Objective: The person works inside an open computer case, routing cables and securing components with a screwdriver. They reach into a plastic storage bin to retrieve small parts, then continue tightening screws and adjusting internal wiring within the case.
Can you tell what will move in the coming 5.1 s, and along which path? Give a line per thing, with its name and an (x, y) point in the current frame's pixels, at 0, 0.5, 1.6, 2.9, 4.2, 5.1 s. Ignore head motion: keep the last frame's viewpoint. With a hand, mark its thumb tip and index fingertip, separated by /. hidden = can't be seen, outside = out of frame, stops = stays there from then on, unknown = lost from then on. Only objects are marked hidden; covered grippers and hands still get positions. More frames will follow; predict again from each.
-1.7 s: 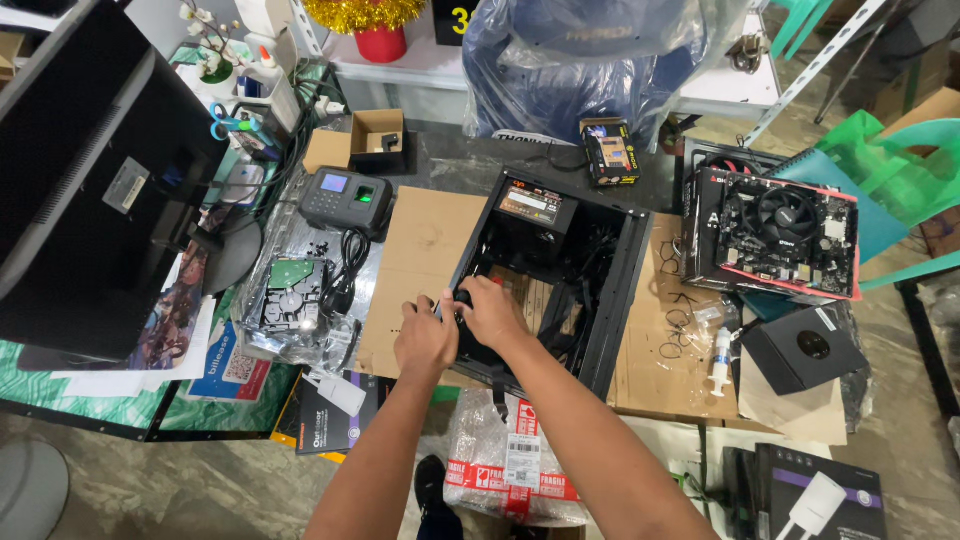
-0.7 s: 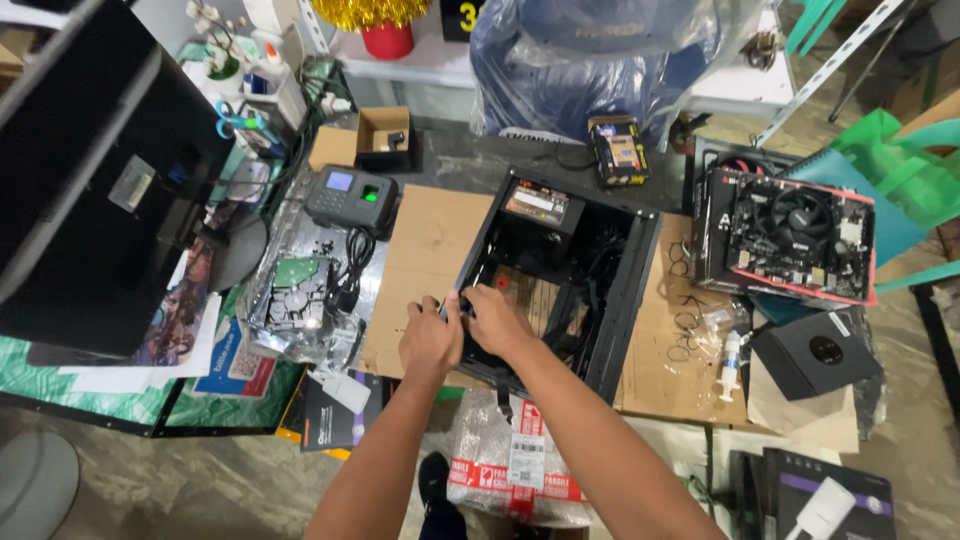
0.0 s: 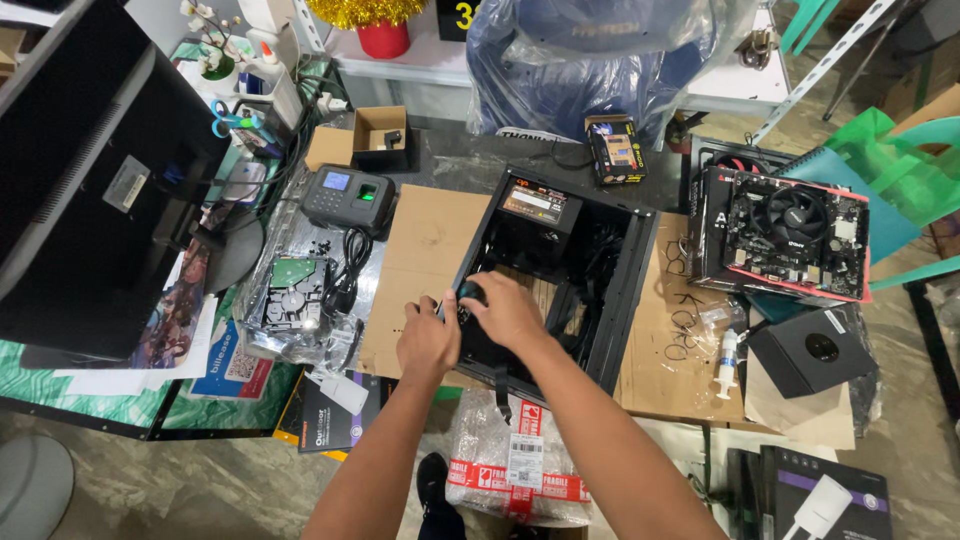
black and teal screwdriver: (470, 293) (490, 311) hidden hidden (444, 330) (441, 341)
left hand: (449, 295)/(433, 308) (445, 296)/(431, 309) (448, 304)/(431, 314) (446, 306)/(430, 315) (415, 315)/(418, 331) (411, 317)/(409, 321)
right hand: (466, 302)/(472, 283) (485, 321)/(486, 299) (462, 326)/(458, 323) (465, 340)/(467, 301) (448, 343)/(438, 321) (433, 357)/(435, 331)

